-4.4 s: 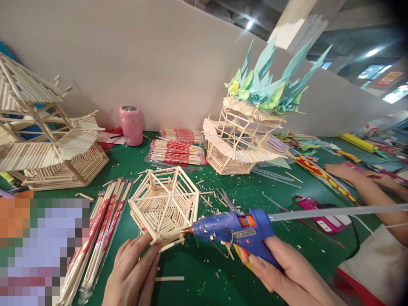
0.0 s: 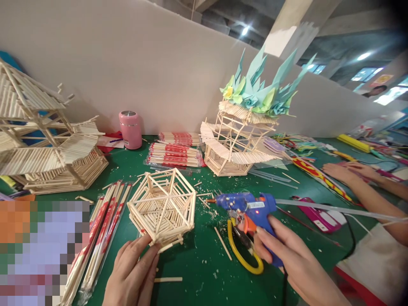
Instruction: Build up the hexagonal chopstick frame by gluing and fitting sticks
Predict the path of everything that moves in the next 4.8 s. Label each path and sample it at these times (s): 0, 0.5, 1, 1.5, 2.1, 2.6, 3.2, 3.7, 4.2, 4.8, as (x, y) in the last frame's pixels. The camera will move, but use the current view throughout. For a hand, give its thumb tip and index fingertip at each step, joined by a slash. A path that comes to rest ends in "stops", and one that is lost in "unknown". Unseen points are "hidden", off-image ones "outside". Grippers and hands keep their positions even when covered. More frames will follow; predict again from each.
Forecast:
blue hot glue gun: (250, 212) (243, 196) (246, 198) stops
cut wooden chopstick: (166, 247) (168, 243) (171, 238) (174, 232) (169, 233) (170, 231) (175, 231) stops
right hand: (257, 226)/(251, 232) (246, 200)/(247, 200) (181, 277)/(179, 283) (187, 227)/(181, 232) (184, 226)/(178, 233) (184, 229)/(178, 233) (199, 231)/(191, 214) (194, 231)/(190, 214) (193, 229)/(190, 215) (192, 226)/(190, 217)

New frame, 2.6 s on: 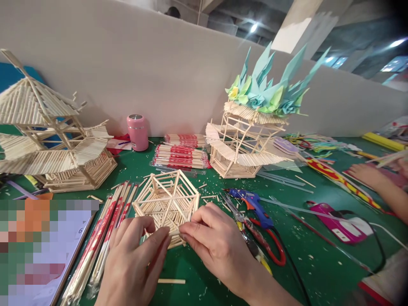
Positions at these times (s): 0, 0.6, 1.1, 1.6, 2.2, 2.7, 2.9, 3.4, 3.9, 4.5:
left hand: (161, 242)/(167, 231) (160, 242)/(168, 232) (161, 242)/(168, 233) (160, 241)/(169, 233) (163, 243)/(169, 232) (154, 245)/(162, 234) (152, 244)/(163, 233) (152, 247)/(161, 235) (163, 238)/(170, 236) (162, 237)/(169, 240)
right hand: (185, 231)/(180, 235) (201, 234)/(193, 217) (196, 233)/(192, 217) stops

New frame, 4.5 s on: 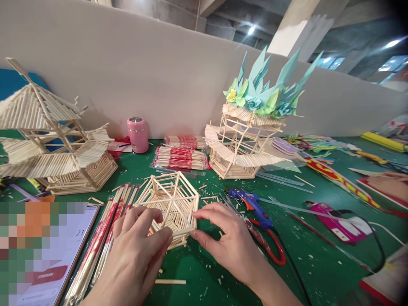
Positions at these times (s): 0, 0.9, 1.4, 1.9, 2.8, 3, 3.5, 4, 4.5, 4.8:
short wooden stick offcut: (153, 268) (153, 268) (153, 268) (153, 268) (153, 268) (153, 268) (153, 268) (153, 268) (153, 268) (150, 285)
left hand: (163, 237)/(170, 241) (164, 237)/(170, 239) (119, 262)/(124, 247) (139, 268)/(141, 271) (158, 235)/(163, 234) (157, 235)/(161, 226) (157, 236)/(166, 234) (106, 264)/(111, 258) (136, 278)/(151, 263) (143, 276)/(141, 288)
right hand: (194, 232)/(192, 217) (187, 229)/(183, 232) (188, 232)/(180, 226) (178, 233)/(171, 235) (175, 229)/(176, 240) (177, 230)/(172, 237) (176, 231)/(173, 235) (238, 223)/(230, 208) (181, 288)/(174, 283) (182, 283)/(181, 291)

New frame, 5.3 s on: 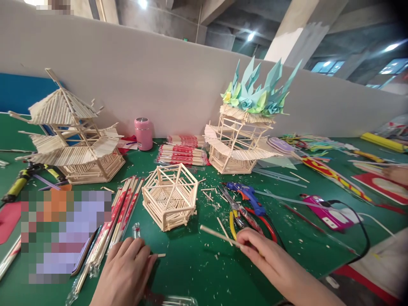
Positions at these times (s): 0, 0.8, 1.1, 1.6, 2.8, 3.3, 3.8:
cut wooden chopstick: (224, 238) (218, 191) (213, 194) (208, 194) (210, 194) (207, 182) (224, 174)
left hand: (154, 256)/(149, 263) (164, 220)/(168, 212) (179, 209)/(187, 207) (183, 204)/(189, 211) unknown
right hand: (240, 243)/(239, 254) (198, 204)/(200, 204) (194, 211)/(197, 205) (191, 209)/(193, 208) (196, 206)/(196, 205) (196, 194)/(195, 192) (208, 184)/(206, 188)

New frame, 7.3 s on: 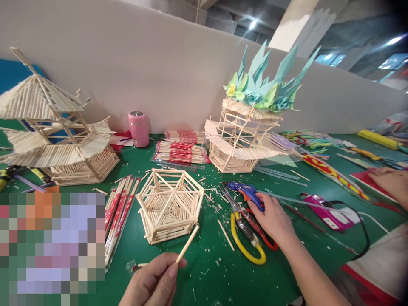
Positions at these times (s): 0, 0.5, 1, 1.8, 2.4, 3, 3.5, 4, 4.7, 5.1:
cut wooden chopstick: hidden (172, 240) (166, 237) (173, 223) stops
right hand: (252, 200)/(254, 196) (222, 223)/(220, 220) (191, 230)/(186, 232) (204, 219)/(195, 209) (203, 220)/(194, 211) (203, 220)/(194, 211) (205, 219)/(195, 211) (204, 217)/(194, 211) (204, 218)/(195, 211) (199, 219)/(194, 212)

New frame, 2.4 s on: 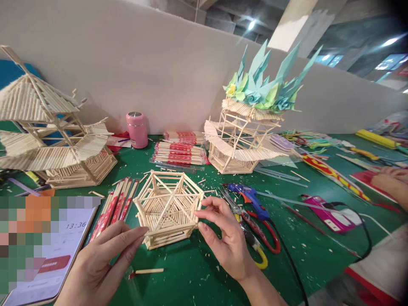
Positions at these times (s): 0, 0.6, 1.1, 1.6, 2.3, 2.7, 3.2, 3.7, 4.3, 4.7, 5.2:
left hand: (140, 246)/(148, 234) (141, 245)/(148, 230) (141, 245)/(150, 235) (142, 245)/(151, 231) (143, 245)/(152, 231) (141, 244)/(151, 230) (146, 247)/(153, 233) (149, 243)/(154, 236) stops
right hand: (202, 225)/(193, 216) (203, 224)/(193, 216) (204, 224)/(194, 216) (204, 222)/(194, 215) (204, 223)/(194, 216) (198, 224)/(194, 217) (198, 224)/(194, 216) (198, 223)/(194, 217) (208, 219)/(195, 217) (200, 223)/(194, 216) (200, 223)/(195, 217)

